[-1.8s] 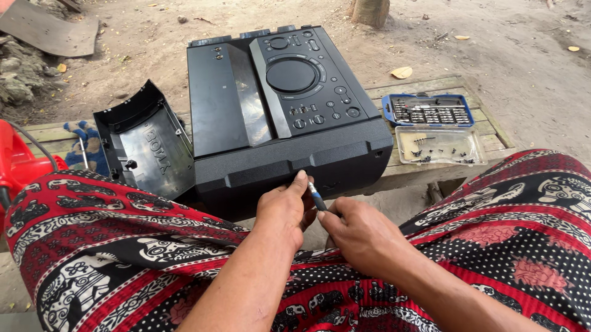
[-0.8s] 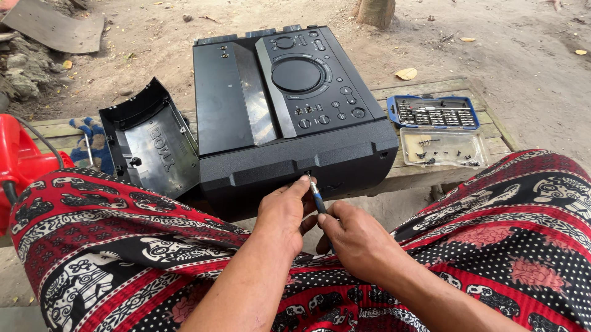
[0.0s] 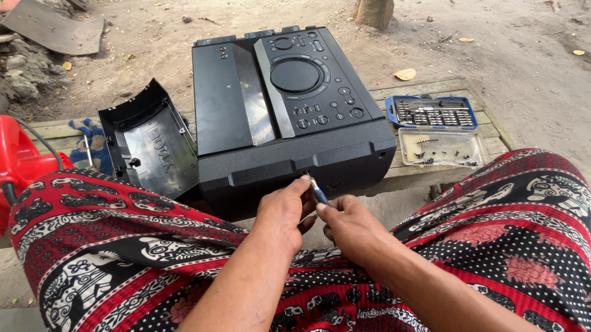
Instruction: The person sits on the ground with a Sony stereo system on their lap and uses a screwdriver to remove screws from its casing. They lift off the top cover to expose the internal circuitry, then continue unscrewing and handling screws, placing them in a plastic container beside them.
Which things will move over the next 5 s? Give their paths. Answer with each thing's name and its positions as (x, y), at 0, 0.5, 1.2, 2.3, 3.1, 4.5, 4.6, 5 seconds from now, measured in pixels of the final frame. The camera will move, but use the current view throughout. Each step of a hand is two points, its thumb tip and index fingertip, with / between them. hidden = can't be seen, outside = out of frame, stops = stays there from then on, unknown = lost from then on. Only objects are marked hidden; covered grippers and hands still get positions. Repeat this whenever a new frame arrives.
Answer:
blue-handled precision screwdriver: (321, 196) (324, 213) (324, 205) (325, 205) (325, 204) (326, 199) stops
left hand: (305, 177)/(309, 186) (311, 175)/(322, 187) (275, 157)/(308, 189) (278, 155)/(311, 189) (279, 155)/(312, 189) (282, 155)/(316, 189) stops
right hand: (321, 204)/(323, 217) (322, 200)/(311, 220) (320, 195)/(322, 211) (329, 186)/(318, 205) (329, 184)/(316, 203) (327, 182)/(318, 199) stops

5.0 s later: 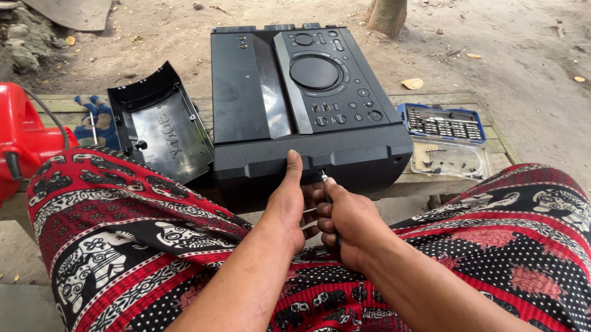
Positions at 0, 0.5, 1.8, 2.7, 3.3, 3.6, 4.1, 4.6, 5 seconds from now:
blue-handled precision screwdriver: (329, 196) (329, 197) (452, 176) (422, 169) (460, 177) (424, 207) (421, 205) (418, 201) (394, 205)
left hand: (291, 151)/(322, 190) (290, 151)/(321, 194) (424, 170)/(429, 179) (421, 177)/(427, 190) (405, 192)/(411, 203) (386, 191)/(392, 202) (389, 189)/(391, 193) (390, 183)/(390, 191) (373, 169)/(381, 176)
right hand: (330, 182)/(319, 198) (329, 178)/(323, 197) (434, 179)/(430, 180) (420, 178)/(426, 174) (435, 173)/(438, 182) (403, 201)/(399, 210) (400, 194)/(397, 210) (398, 192)/(392, 202) (389, 210)/(385, 206)

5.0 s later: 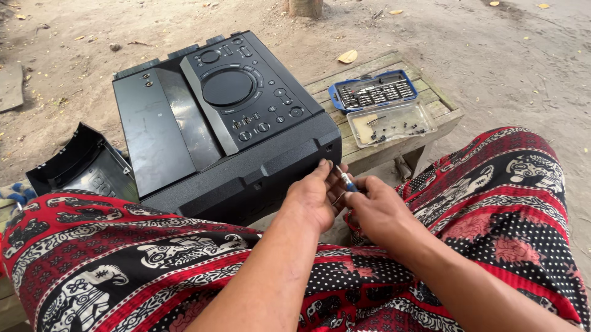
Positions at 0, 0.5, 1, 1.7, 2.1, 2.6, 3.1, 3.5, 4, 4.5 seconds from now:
blue-handled precision screwdriver: (351, 188) (351, 186) (356, 185) (351, 169) (348, 167) (345, 169) stops
left hand: (325, 160)/(334, 164) (326, 162)/(338, 167) (332, 160)/(341, 171) (330, 149)/(334, 153) (327, 148)/(333, 152) (325, 151)/(330, 157) stops
right hand: (347, 194)/(345, 192) (348, 190)/(347, 184) (353, 186)/(354, 180) (348, 171)/(350, 166) (344, 169)/(347, 164) (341, 171)/(345, 168) (341, 169)/(346, 170) (340, 169)/(343, 170) (344, 165)/(343, 177) (337, 168)/(347, 172)

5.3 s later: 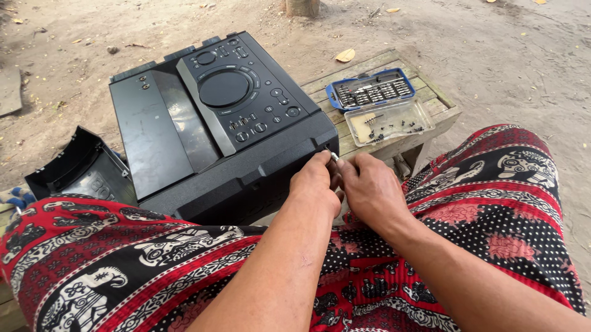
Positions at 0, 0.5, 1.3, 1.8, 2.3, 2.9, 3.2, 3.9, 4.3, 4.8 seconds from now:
right hand: (341, 161)/(348, 172) (338, 163)/(338, 178) (340, 164)/(346, 172) (343, 161)/(345, 175) (342, 157)/(345, 175) (342, 160)/(347, 173) (341, 159)/(347, 171) (344, 154)/(347, 172) (344, 156)/(348, 174) (342, 156)/(350, 165)

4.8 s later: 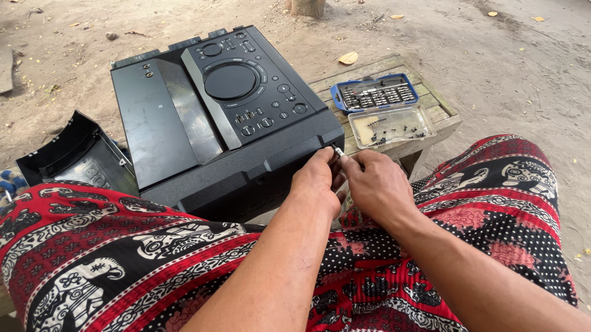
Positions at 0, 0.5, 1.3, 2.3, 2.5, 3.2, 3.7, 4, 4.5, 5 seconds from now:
blue-handled precision screwdriver: (344, 158) (349, 162) (345, 156) (364, 163) (387, 148) (393, 136) (389, 139) (392, 129) (367, 147) (363, 142)
left hand: (330, 148)/(336, 155) (336, 155)/(329, 142) (313, 160)/(299, 121) (331, 146)/(320, 110) (372, 145)/(369, 129) (379, 164)/(377, 163) (382, 167)/(382, 168) (376, 158)/(377, 154) (350, 166)/(346, 160) (337, 157)/(340, 149)
right hand: (344, 157)/(351, 166) (341, 163)/(356, 164) (343, 158)/(348, 170) (365, 166)/(361, 177) (372, 154)/(376, 164) (379, 148)/(389, 145) (380, 148)/(386, 147) (378, 133)/(387, 136) (354, 158)/(361, 169) (342, 151)/(343, 151)

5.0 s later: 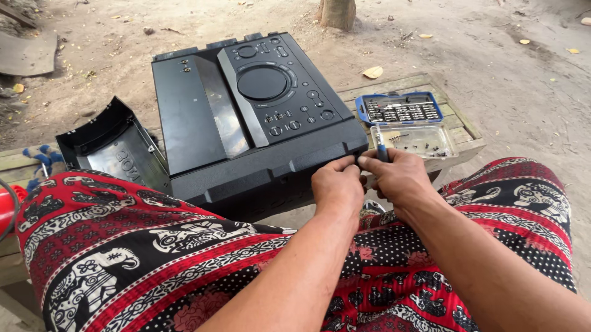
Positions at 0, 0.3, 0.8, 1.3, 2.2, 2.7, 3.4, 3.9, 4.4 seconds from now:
blue-handled precision screwdriver: (382, 153) (384, 155) (384, 153) (378, 155) (380, 164) (379, 165) (381, 155) stops
left hand: (356, 165)/(359, 158) (358, 167)/(363, 159) (357, 165)/(369, 162) (357, 164)/(359, 160) (345, 162)/(355, 172) (347, 155)/(355, 169) (355, 162)/(358, 164) (355, 160)/(361, 163) (352, 164)/(346, 160)
right hand: (361, 159)/(362, 160) (364, 156)/(365, 156) (360, 153)/(364, 151) (359, 154)/(356, 158) (359, 172)/(360, 165) (357, 167)/(355, 167) (357, 155)/(359, 157) (357, 153)/(358, 156) (355, 158)/(359, 160)

